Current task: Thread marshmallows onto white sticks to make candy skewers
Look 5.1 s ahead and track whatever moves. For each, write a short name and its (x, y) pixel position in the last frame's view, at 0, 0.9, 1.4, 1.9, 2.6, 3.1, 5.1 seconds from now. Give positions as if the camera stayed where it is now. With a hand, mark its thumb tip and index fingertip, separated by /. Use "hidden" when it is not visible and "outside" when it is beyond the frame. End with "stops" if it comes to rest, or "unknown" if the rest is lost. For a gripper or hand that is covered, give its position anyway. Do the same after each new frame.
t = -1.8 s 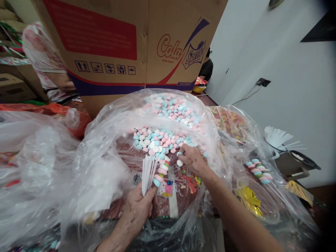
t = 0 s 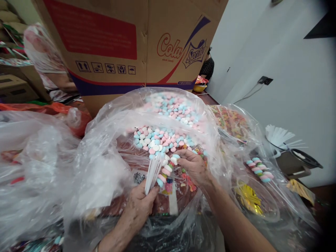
bunch of white sticks: (153, 174) hidden hidden (146, 171) (150, 173) stops
white skewer stick with candies: (165, 173) (161, 172) (245, 154) (255, 165) (253, 163) stops
blue marshmallow: (175, 157) (167, 164) (253, 141) (253, 163) hidden hidden hidden
right hand: (176, 160)/(175, 155) (165, 171)/(160, 159) (251, 151)/(255, 137) (255, 170)/(251, 164) (164, 171)/(163, 175) (193, 151)/(192, 153) (185, 157)/(183, 156)

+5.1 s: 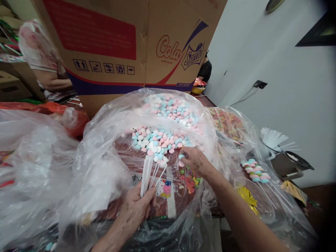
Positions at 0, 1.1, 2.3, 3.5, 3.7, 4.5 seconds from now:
blue and pink marshmallow: (182, 160) (174, 161) (159, 178) (161, 177) (162, 178) (157, 182)
green gummy candy: hidden hidden hidden (183, 158) (173, 162) (159, 176)
left hand: (159, 186)/(154, 199) (159, 188)/(156, 198) (156, 186)/(153, 200) (159, 187)/(154, 201) (158, 187)/(156, 198) (157, 186)/(156, 193)
right hand: (184, 159)/(182, 158) (174, 161)/(175, 158) (179, 165)/(172, 162) (183, 161)/(182, 161) (173, 162)/(173, 159) (162, 176)/(155, 178)

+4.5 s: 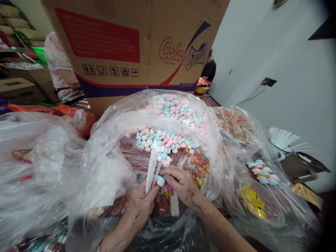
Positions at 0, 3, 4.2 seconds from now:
white marshmallow: hidden (178, 156) (186, 148)
right hand: (165, 175)/(159, 177) (181, 158)/(175, 156) (185, 151)/(184, 148)

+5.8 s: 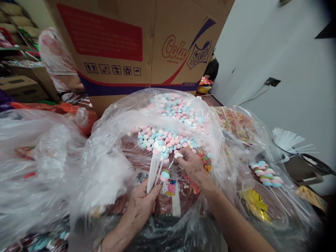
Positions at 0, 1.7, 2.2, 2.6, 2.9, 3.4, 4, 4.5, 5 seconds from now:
blue and pink marshmallow: (164, 176) (160, 179) (164, 181) (163, 180) (163, 180) (165, 181) (165, 181) (161, 182) (162, 181)
green gummy candy: (166, 171) (162, 175) (166, 176) (166, 176) (165, 176) (167, 177) (167, 176) (163, 179) (164, 176)
white marshmallow: (178, 156) (163, 171) (168, 170) (168, 170) (168, 170) (170, 172) (170, 172) (165, 174) (166, 171)
yellow gummy candy: hidden hidden hidden hidden hidden hidden (175, 164) (168, 169) (169, 165)
right hand: (178, 157)/(176, 156) (166, 175)/(157, 167) (201, 155)/(196, 157) (193, 155)/(192, 157) (195, 160)/(193, 164) (193, 166)/(190, 167) (176, 166)/(173, 161) (173, 173)/(163, 170) (197, 152)/(193, 153)

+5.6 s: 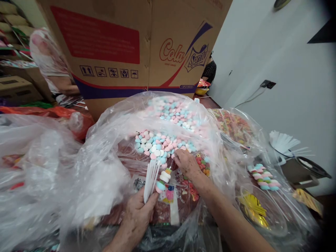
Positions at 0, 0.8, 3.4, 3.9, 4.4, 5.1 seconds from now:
white skewer stick with candies: (163, 181) (164, 181) (165, 175) (229, 158) (238, 166) (251, 178)
blue and pink marshmallow: (160, 187) (161, 187) (165, 180) (234, 168) hidden hidden
white marshmallow: (165, 176) (166, 177) (169, 173) (239, 157) hidden hidden
yellow gummy candy: (168, 171) (169, 171) (170, 169) (241, 152) hidden hidden
pink marshmallow: hidden (176, 157) (173, 165) (242, 146) hidden hidden
right hand: (176, 157)/(174, 159) (175, 157)/(177, 156) (176, 169)/(168, 162) (237, 161)/(242, 145) unknown

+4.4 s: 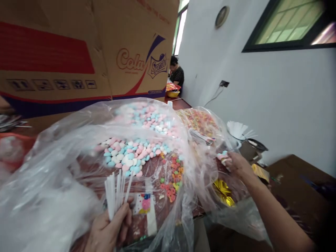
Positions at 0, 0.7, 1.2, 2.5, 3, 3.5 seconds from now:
bunch of white sticks: (116, 194) (116, 195) (106, 202) (115, 192) (117, 194) (118, 193)
white skewer stick with candies: (200, 158) (211, 166) stops
white skewer stick: hidden (126, 191) (117, 190) (132, 185) (135, 187) (136, 187)
left hand: (130, 203)/(130, 220) (126, 203)/(130, 218) (119, 205)/(120, 196) (126, 203)/(129, 209) (127, 204)/(128, 217) (127, 204)/(129, 212)

